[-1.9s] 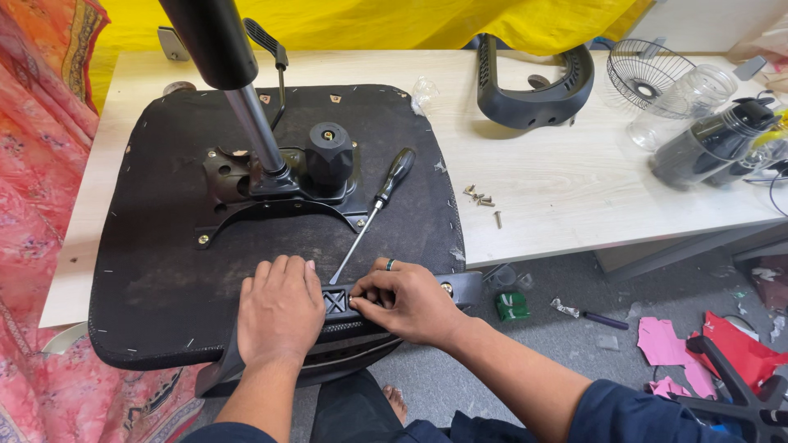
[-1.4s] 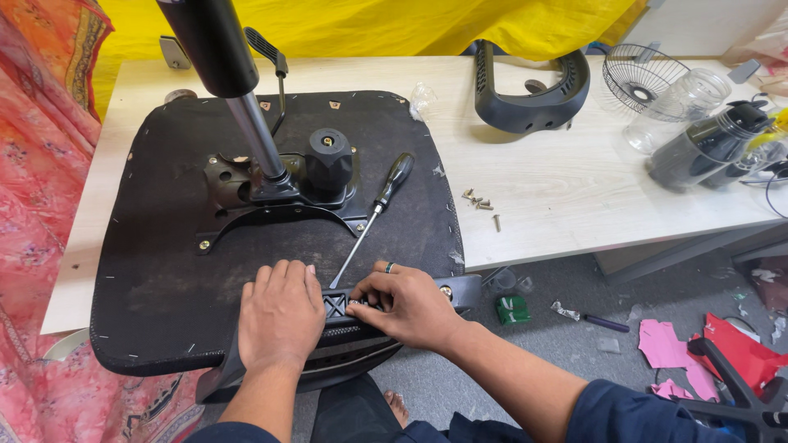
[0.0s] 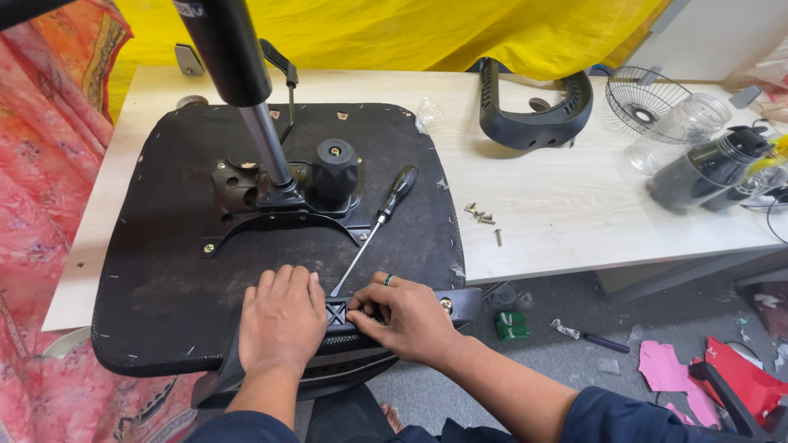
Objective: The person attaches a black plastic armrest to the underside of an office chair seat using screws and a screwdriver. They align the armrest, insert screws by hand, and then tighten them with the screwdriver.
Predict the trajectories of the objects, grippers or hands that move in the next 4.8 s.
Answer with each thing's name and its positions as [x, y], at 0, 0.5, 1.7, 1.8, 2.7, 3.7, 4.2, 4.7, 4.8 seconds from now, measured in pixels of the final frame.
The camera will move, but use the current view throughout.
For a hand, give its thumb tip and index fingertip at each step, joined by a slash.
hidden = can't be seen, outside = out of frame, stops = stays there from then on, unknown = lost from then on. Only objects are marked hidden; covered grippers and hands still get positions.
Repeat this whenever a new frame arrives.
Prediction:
black-handled screwdriver: [380, 219] [380, 219] [380, 219] [380, 219] [380, 219] [380, 219] [385, 224] [413, 210] [416, 211]
left hand: [315, 278]/[306, 286] [315, 275]/[307, 285] [314, 276]/[305, 283] [315, 276]/[306, 284] [315, 276]/[306, 283] [320, 278]/[313, 286] [319, 277]/[312, 284] [335, 280]/[317, 289] [351, 290]/[320, 293]
right hand: [352, 319]/[354, 309] [355, 322]/[355, 308] [354, 321]/[351, 303] [352, 318]/[355, 306] [357, 317]/[352, 302] [379, 204]/[441, 184] [377, 208]/[430, 160] [425, 186]/[457, 147] [433, 186]/[473, 141]

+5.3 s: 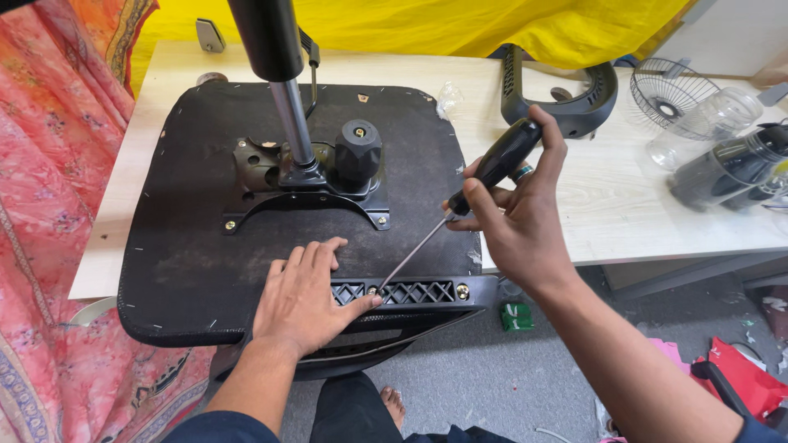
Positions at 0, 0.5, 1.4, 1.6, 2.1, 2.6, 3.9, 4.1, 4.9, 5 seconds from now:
black-handled screwdriver: [457, 207] [440, 217] [422, 223] [409, 221] [378, 236] [399, 237] [361, 239] [393, 262] [402, 236] [399, 240]
left hand: [385, 300]/[342, 239] [379, 298]/[352, 250] [380, 297]/[356, 265] [380, 298]/[356, 265] [379, 297]/[355, 262] [377, 298]/[352, 266] [374, 295]/[371, 285] [373, 294]/[373, 284] [372, 298]/[369, 289] [372, 298]/[368, 291]
right hand: [472, 186]/[534, 110] [429, 204]/[492, 118] [424, 206]/[477, 120] [400, 216]/[440, 141] [353, 220]/[342, 177] [387, 211]/[376, 168] [330, 247]/[301, 211] [364, 222]/[325, 186] [364, 237]/[341, 187] [354, 238]/[335, 189]

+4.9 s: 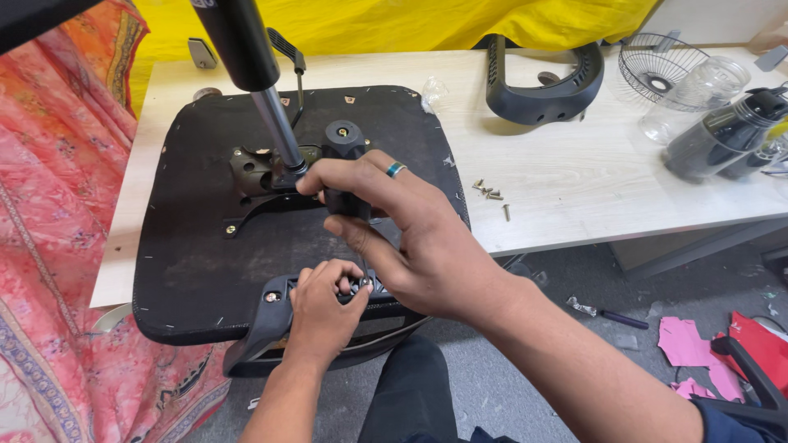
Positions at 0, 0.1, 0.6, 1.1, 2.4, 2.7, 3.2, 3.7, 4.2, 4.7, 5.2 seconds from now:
black-handled screwdriver: [350, 217] [347, 218] [361, 221] [394, 214] [353, 231] [353, 226] [343, 222] [357, 234] [370, 230] [361, 231] [325, 230]
right hand: [335, 226]/[308, 182] [323, 227]/[301, 184] [332, 188]/[332, 157] [394, 178]/[386, 148] [338, 217]/[315, 166] [346, 202]/[315, 153] [317, 228]/[297, 191] [336, 222]/[315, 175] [357, 202]/[342, 149] [354, 210]/[332, 154] [323, 241]/[275, 192]

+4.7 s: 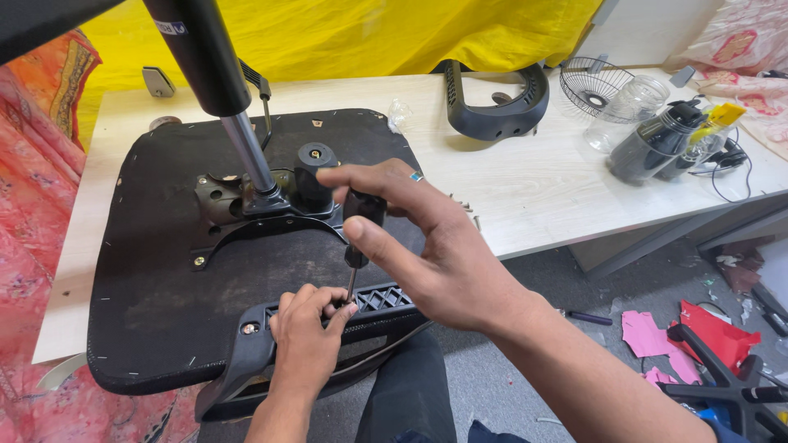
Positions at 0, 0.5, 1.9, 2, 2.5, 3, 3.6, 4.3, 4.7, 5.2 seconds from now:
black-handled screwdriver: [357, 250] [325, 251] [346, 250] [346, 248] [349, 247] [341, 257] [342, 262] [336, 246] [329, 256] [339, 249]
right hand: [349, 230]/[324, 176] [323, 262]/[274, 216] [338, 235]/[299, 192] [338, 224]/[295, 177] [355, 223]/[315, 169] [330, 244]/[290, 186] [333, 243]/[294, 204] [302, 257]/[279, 214] [305, 249]/[274, 215] [301, 249]/[284, 209]

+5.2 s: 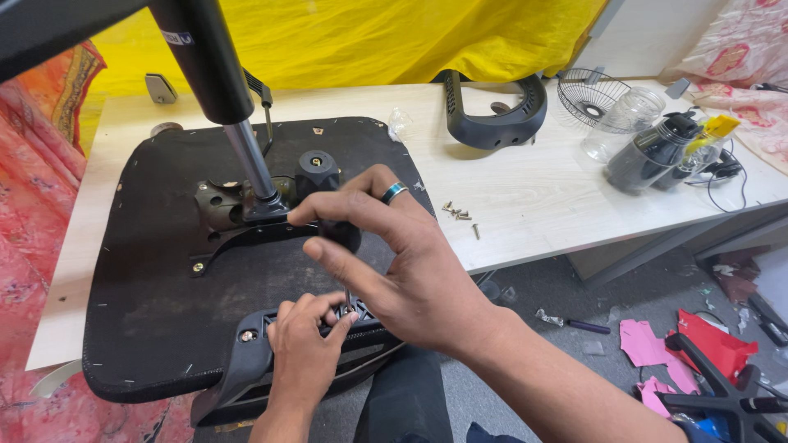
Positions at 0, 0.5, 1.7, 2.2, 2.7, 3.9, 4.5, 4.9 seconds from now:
black-handled screwdriver: [343, 252] [348, 259] [332, 248] [334, 260] [354, 252] [388, 255] [368, 259] [359, 257]
right hand: [307, 252]/[291, 213] [337, 238]/[302, 189] [311, 253]/[277, 208] [329, 236]/[287, 190] [347, 228]/[325, 177] [383, 245]/[366, 189] [363, 256]/[324, 192] [362, 244]/[321, 187]

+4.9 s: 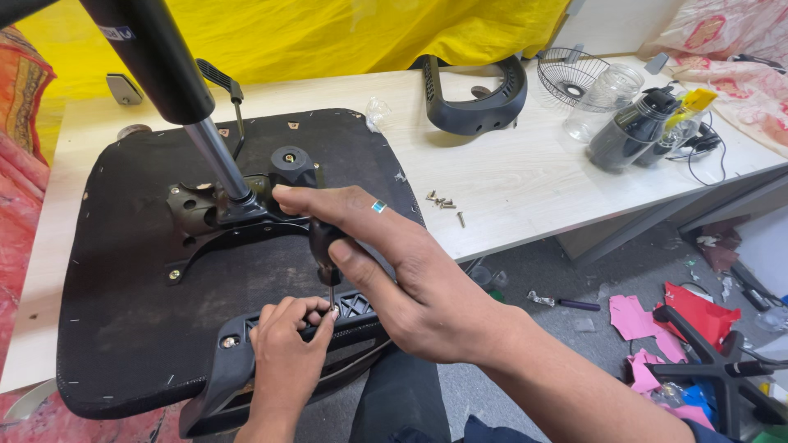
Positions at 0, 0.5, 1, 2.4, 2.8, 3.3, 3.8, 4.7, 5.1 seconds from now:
black-handled screwdriver: [329, 265] [315, 261] [307, 251] [292, 258] [319, 251] [328, 264] [344, 263] [321, 254] [339, 264]
right hand: [332, 250]/[282, 192] [321, 252]/[273, 206] [312, 236]/[275, 205] [293, 267]/[243, 234] [328, 231]/[289, 181] [310, 254]/[289, 207] [351, 250]/[320, 192] [322, 261]/[275, 212] [333, 250]/[304, 212]

